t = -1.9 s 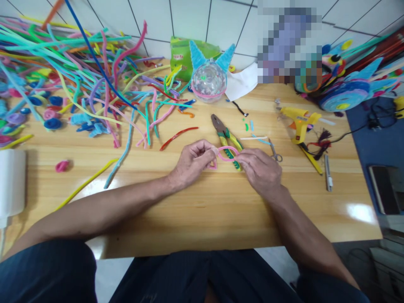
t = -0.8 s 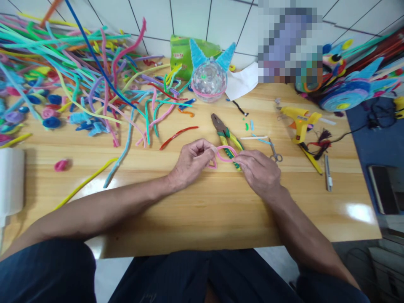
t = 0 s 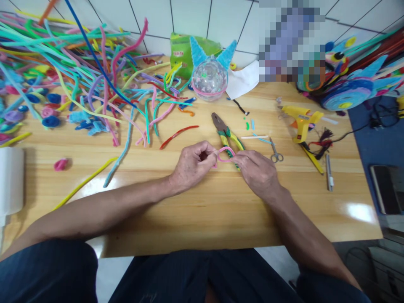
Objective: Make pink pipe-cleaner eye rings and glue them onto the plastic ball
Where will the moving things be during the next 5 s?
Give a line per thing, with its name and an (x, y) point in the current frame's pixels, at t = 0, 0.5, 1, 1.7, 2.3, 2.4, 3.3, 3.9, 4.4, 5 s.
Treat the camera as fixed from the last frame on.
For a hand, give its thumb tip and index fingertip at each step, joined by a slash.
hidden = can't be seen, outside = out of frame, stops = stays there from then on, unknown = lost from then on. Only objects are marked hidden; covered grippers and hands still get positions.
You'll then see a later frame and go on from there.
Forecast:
pink pipe-cleaner ring: (225, 154) (227, 152) (229, 151) (231, 151) (224, 163) (220, 169) (188, 176) stops
pink pipe-cleaner ring: (213, 164) (213, 164) (213, 164) (213, 164) (213, 164) (213, 164) (208, 157) (222, 161) (224, 159) (225, 154)
left hand: (219, 154)/(213, 162) (221, 149)/(213, 157) (222, 150)/(214, 155) (226, 150)/(219, 158) (209, 127)/(207, 140) (206, 123)/(206, 136) (213, 131)/(207, 138) (222, 150)/(217, 149) (222, 149)/(216, 157) (221, 150)/(207, 157)
right hand: (235, 161)/(226, 161) (237, 159)/(228, 159) (237, 156)/(232, 154) (241, 156)/(232, 156) (234, 163)/(227, 165) (229, 167)/(222, 169) (217, 162)/(216, 165) (235, 155)/(231, 148) (228, 156)/(229, 159) (234, 155)/(233, 150)

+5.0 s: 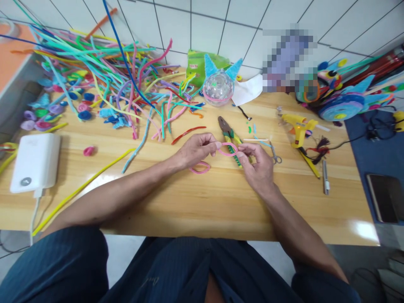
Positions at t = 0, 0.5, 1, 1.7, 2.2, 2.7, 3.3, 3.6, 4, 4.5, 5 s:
pink pipe-cleaner ring: (229, 149) (229, 149) (227, 151) (219, 163) (228, 157) (215, 165) (215, 163) (215, 162) (215, 161) (217, 162) (218, 163)
left hand: (225, 146)/(213, 153) (226, 147)/(213, 154) (206, 150)/(202, 154) (197, 159)/(190, 157) (193, 153)/(192, 154) (194, 155)/(193, 153) (193, 154)/(192, 155) (193, 153)/(191, 154) (195, 153)/(193, 152) (196, 153)/(194, 155) (197, 146)/(192, 154)
right hand: (237, 152)/(236, 148) (236, 154)/(230, 154) (236, 156)/(230, 157) (229, 163)/(224, 167) (236, 162)/(233, 165) (223, 164)/(218, 157) (224, 164)/(224, 164) (226, 164)/(227, 166) (220, 160)/(224, 163) (222, 160)/(224, 163) (241, 152)/(239, 157)

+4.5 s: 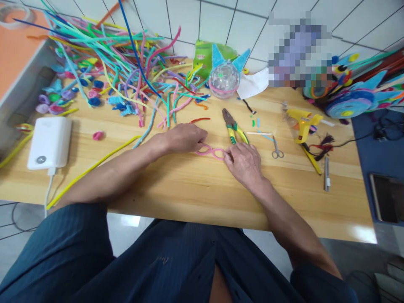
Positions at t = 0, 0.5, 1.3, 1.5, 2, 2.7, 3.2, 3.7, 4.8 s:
pink pipe-cleaner ring: (219, 153) (220, 154) (220, 154) (220, 154) (220, 154) (220, 154) (220, 154) (220, 154) (229, 144)
left hand: (200, 143)/(197, 146) (201, 136)/(195, 143) (199, 135)/(197, 143) (202, 134)/(200, 142) (203, 135)/(202, 141) (201, 134)/(200, 140) (205, 135)/(204, 138) (205, 134)/(205, 137) (213, 94)/(201, 76)
right hand: (225, 151)/(226, 155) (243, 143)/(241, 148) (244, 142)/(241, 146) (243, 142)/(242, 146) (241, 144)/(239, 148) (240, 142)/(238, 143) (231, 81)/(253, 68) (221, 79)/(238, 70) (232, 139)/(232, 143)

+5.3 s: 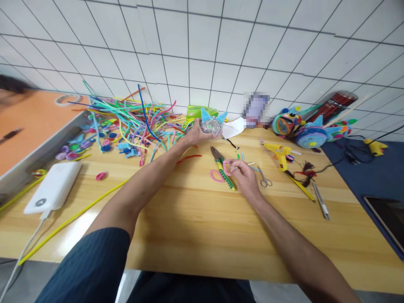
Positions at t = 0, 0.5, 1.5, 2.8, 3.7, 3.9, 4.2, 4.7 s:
pink pipe-cleaner ring: (227, 167) (225, 167) (208, 160) (209, 159) (207, 160) (207, 161) (204, 164) (205, 164)
clear plastic ball with blue ears: (211, 128) (206, 151) (203, 160) (207, 159) (210, 159) stops
left hand: (218, 137)/(206, 119) (215, 163)/(198, 136) (214, 173)/(202, 145) (204, 160)/(204, 144) (202, 161)/(204, 146) (203, 163)/(205, 147) (205, 161)/(207, 148) (207, 162)/(208, 145)
right hand: (229, 166)/(230, 171) (231, 163)/(234, 165) (214, 156)/(217, 157) (217, 156)/(220, 156) (215, 160)/(221, 154) (215, 161)/(221, 154) (212, 162)/(218, 156) (221, 156)/(225, 153)

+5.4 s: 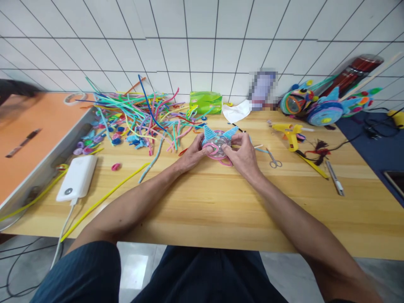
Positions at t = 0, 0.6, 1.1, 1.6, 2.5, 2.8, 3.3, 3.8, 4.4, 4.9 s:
yellow hot glue gun: (287, 131) (289, 125) (291, 120) (252, 132) (252, 136) (252, 137) (255, 139) (255, 143) (255, 147) (256, 149)
left hand: (214, 148)/(215, 134) (212, 148)/(212, 134) (210, 144)/(213, 133) stops

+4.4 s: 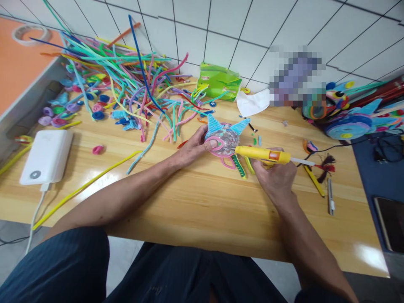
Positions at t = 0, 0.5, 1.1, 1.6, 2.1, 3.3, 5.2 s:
pink pipe-cleaner ring: (215, 144) (215, 143) (215, 144) (215, 144) (215, 144) (219, 151) (223, 151)
yellow hot glue gun: (266, 155) (266, 157) (266, 158) (266, 157) (291, 144) (265, 138) (268, 139)
left hand: (217, 143)/(220, 128) (217, 143)/(220, 130) (217, 143)/(220, 129) (217, 144)/(219, 129) (217, 145)/(220, 129) (223, 151)/(220, 130) (220, 157)/(225, 128)
right hand: (255, 155)/(261, 154) (254, 155)/(261, 155) (255, 157)/(261, 158) (255, 156)/(261, 158) (269, 146)/(274, 150) (226, 150)/(256, 133) (235, 149)/(250, 149)

